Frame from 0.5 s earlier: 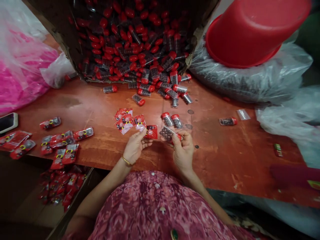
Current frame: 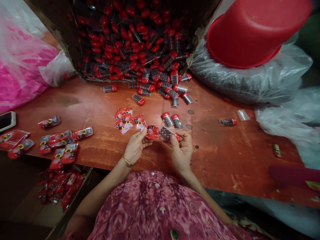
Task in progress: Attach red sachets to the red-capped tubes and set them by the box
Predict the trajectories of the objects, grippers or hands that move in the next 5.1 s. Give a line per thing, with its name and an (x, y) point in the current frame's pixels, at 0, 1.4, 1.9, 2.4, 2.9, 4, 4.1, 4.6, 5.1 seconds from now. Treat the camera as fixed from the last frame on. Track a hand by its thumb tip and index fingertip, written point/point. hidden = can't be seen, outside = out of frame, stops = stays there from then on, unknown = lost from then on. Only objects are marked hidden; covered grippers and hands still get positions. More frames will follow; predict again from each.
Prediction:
red printed sachet: (152, 132) (152, 132) (147, 133) (135, 133) (57, 141) (129, 135) (131, 134) (132, 129) (132, 134)
clear red-capped tube with dark contents: (169, 135) (155, 133) (151, 134) (138, 132) (60, 138) (133, 136) (134, 135) (135, 129) (135, 133)
left hand: (149, 128)/(149, 133) (149, 129)/(145, 129) (154, 132)/(153, 133) (144, 133)/(142, 134) (60, 138)/(64, 136) (134, 134)/(136, 135) (135, 134)/(137, 136) (130, 130)/(132, 127) (138, 134)/(137, 132)
right hand: (172, 136)/(176, 135) (160, 135)/(160, 131) (156, 136)/(156, 137) (142, 138)/(145, 141) (146, 133)/(143, 134) (137, 142)/(131, 131) (137, 141)/(133, 130) (139, 134)/(136, 127) (141, 132)/(137, 138)

